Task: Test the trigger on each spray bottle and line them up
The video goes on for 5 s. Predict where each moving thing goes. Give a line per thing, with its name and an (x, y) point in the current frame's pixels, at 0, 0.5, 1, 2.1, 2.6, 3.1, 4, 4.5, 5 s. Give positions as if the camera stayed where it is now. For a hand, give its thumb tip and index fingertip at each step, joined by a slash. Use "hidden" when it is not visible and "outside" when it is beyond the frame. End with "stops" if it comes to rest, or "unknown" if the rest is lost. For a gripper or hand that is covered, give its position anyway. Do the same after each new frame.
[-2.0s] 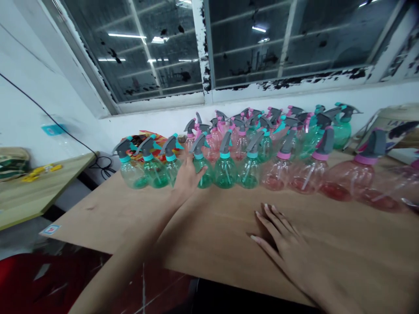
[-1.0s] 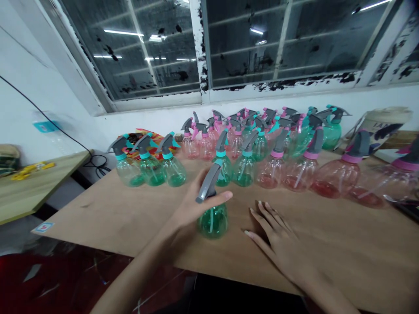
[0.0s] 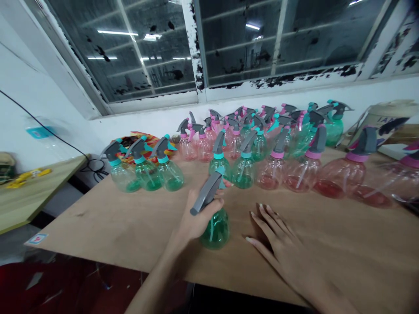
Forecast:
left hand: (223, 198)/(229, 186) (224, 199)/(231, 184) (223, 200)/(229, 183) (223, 199)/(230, 182) (223, 199)/(228, 183) (221, 200)/(227, 179) (223, 198)/(226, 181) (221, 193)/(225, 186) (228, 193)/(223, 178)

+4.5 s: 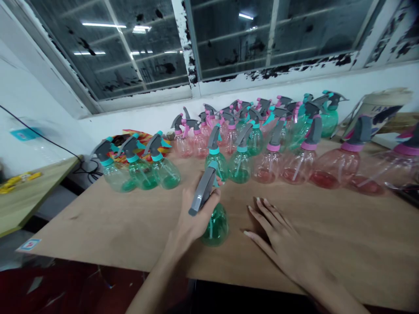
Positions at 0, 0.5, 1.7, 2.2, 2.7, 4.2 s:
green spray bottle with grey head: (213, 218) (214, 218) (189, 171) (187, 166) stops
green spray bottle with grey head: (216, 159) (216, 159) (216, 159) (216, 159) (216, 159) (213, 211)
left hand: (217, 189)/(221, 181) (224, 189)/(219, 174) (192, 163)/(185, 162) (191, 159)/(185, 156) (186, 173)/(179, 161) (229, 189)/(215, 156)

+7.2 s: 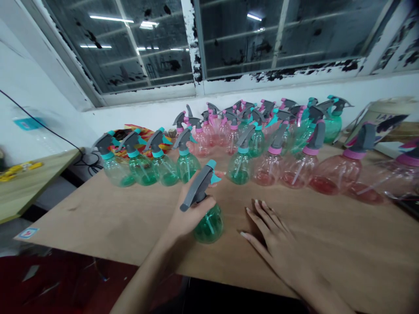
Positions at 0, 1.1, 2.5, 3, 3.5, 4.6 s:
green spray bottle with grey head: (208, 215) (207, 215) (207, 214) (208, 214) (208, 213) (205, 203)
left hand: (212, 196)/(220, 173) (216, 193)/(222, 173) (219, 190)/(220, 172) (218, 187)/(220, 173) (220, 182)/(219, 175) (213, 191)/(204, 183)

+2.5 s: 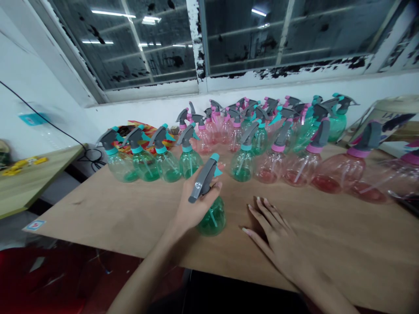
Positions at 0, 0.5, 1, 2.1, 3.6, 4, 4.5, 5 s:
green spray bottle with grey head: (211, 208) (211, 208) (211, 207) (208, 198) (215, 159) stops
green spray bottle with grey head: (243, 160) (243, 160) (243, 160) (243, 160) (243, 158) (243, 162) (233, 218) (228, 229)
left hand: (222, 185)/(223, 167) (222, 182)/(223, 169) (223, 178)/(222, 171) (216, 186)/(207, 179) (220, 154)/(212, 139) (205, 178)/(200, 163) (250, 201)/(236, 167) (236, 197)/(242, 180)
right hand: (247, 232)/(251, 206) (247, 232)/(250, 207) (247, 232)/(250, 206) (247, 233)/(249, 205) (237, 157)/(254, 147) (236, 160)/(247, 162) (226, 221)/(244, 201) (251, 226)/(249, 195)

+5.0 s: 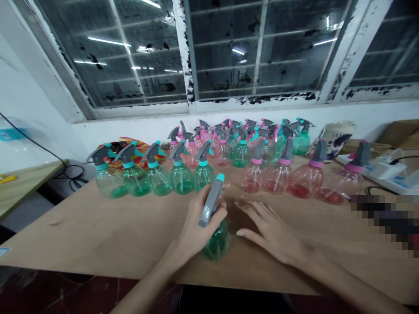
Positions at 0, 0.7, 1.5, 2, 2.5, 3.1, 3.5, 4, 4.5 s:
green spray bottle with grey head: (215, 230) (214, 214) (212, 209) (211, 209) (211, 210) (213, 211) stops
left hand: (223, 205)/(227, 189) (218, 197)/(221, 181) (220, 195)/(225, 182) (220, 191)/(219, 197) (218, 191)/(220, 180) (222, 192)/(224, 188) (223, 190)/(222, 189) (222, 193)/(223, 181) (223, 193)/(223, 187)
right hand: (238, 233)/(236, 204) (265, 246)/(265, 217) (260, 236)/(261, 215) stops

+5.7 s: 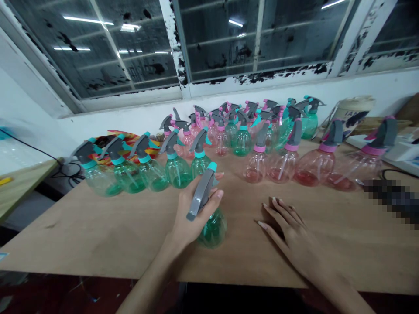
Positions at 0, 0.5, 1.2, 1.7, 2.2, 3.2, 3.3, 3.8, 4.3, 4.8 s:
green spray bottle with grey head: (210, 219) (211, 219) (211, 220) (211, 220) (210, 220) (209, 223) (211, 221) (221, 200) (227, 179) (228, 167)
left hand: (222, 191)/(222, 176) (221, 187)/(222, 186) (222, 190)/(221, 177) (221, 189)/(222, 181) (222, 188)/(220, 185) (217, 217)/(205, 183) (213, 218)/(205, 193) (223, 201)/(215, 188) (233, 178)/(221, 166) (233, 166)/(220, 157)
right hand: (263, 228)/(264, 207) (264, 230)/(265, 208) (263, 229)/(265, 208) (264, 229)/(265, 208) (263, 228)/(265, 207) (262, 226)/(264, 206) (262, 226)/(264, 206) (262, 224)/(264, 205) (266, 222)/(266, 202) (273, 176)/(275, 172)

